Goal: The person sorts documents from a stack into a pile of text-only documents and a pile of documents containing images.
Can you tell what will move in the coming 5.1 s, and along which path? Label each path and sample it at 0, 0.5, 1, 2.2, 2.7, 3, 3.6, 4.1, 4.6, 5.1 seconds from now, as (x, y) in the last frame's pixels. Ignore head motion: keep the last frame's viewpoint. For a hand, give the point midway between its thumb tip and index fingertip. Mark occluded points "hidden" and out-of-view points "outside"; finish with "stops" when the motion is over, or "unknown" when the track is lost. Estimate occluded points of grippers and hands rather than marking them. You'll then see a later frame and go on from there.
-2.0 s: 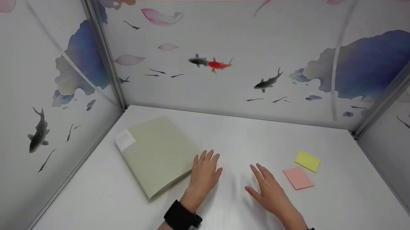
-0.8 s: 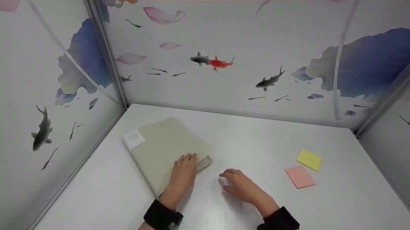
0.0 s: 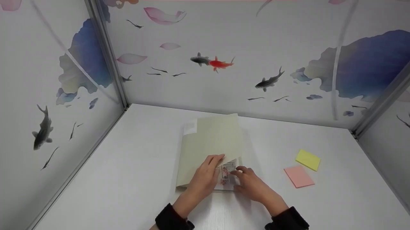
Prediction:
pale green folder with clipped documents: (210, 151) (222, 155) (229, 159) (209, 159) stops
left hand: (224, 161) (227, 159) (217, 151) (156, 140) (160, 155) (162, 157) (164, 160) (162, 160) (160, 158) (157, 146)
right hand: (236, 180) (242, 183) (251, 187) (259, 188) stops

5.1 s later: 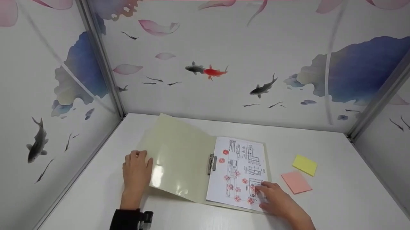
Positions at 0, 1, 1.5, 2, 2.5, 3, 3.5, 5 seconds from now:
left hand: (153, 156) (173, 161) (182, 172) (183, 173) (190, 174) (186, 165) (194, 157) (225, 180)
right hand: (259, 197) (257, 196) (257, 196) (257, 196) (255, 197) (254, 197) (256, 194) (299, 179)

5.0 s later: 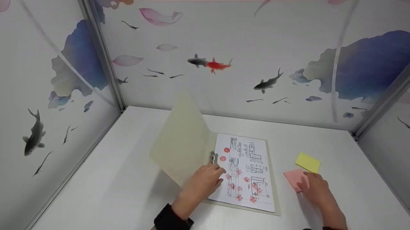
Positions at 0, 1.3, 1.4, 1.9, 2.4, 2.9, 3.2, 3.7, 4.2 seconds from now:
pink sticky note pad: (297, 180) (290, 177) (286, 176) (260, 178) (252, 181) (250, 182) (250, 184) (251, 187) (253, 189)
left hand: (226, 177) (232, 179) (235, 180) (254, 189) (254, 190) stops
right hand: (302, 177) (294, 171) (288, 168) (264, 171) (255, 172) (254, 172) (254, 174) (255, 182) (254, 183)

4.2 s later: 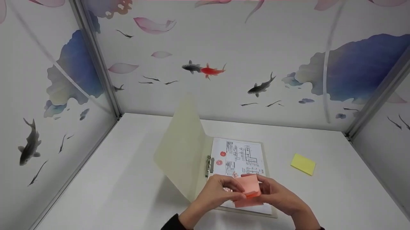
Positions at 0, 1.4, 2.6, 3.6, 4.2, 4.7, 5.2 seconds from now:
pink sticky note pad: (248, 191) (250, 192) (253, 188) (297, 185) (302, 192) stops
single pink sticky note: hidden (249, 182) (234, 180) (226, 170) (226, 172) (229, 175) (242, 189)
left hand: (247, 191) (250, 191) (234, 175) (225, 167) (226, 168) (230, 174) (242, 187)
right hand: (249, 186) (248, 182) (254, 182) (305, 180) (311, 190) (301, 178) (254, 181)

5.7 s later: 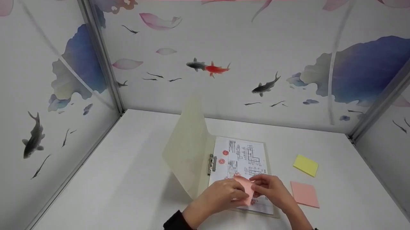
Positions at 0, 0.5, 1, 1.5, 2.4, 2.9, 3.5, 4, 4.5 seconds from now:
single pink sticky note: (243, 190) (242, 195) (243, 186) (245, 181) (243, 180) stops
left hand: (249, 198) (243, 184) (241, 174) (241, 174) (241, 179) stops

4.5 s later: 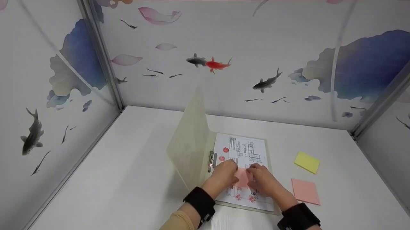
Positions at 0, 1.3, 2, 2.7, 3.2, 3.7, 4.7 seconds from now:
left hand: (239, 176) (237, 175) (236, 177) (235, 179) (238, 176) (238, 177) (246, 198)
right hand: (249, 177) (244, 176) (250, 177) (253, 177) (254, 178) (255, 178) (267, 179)

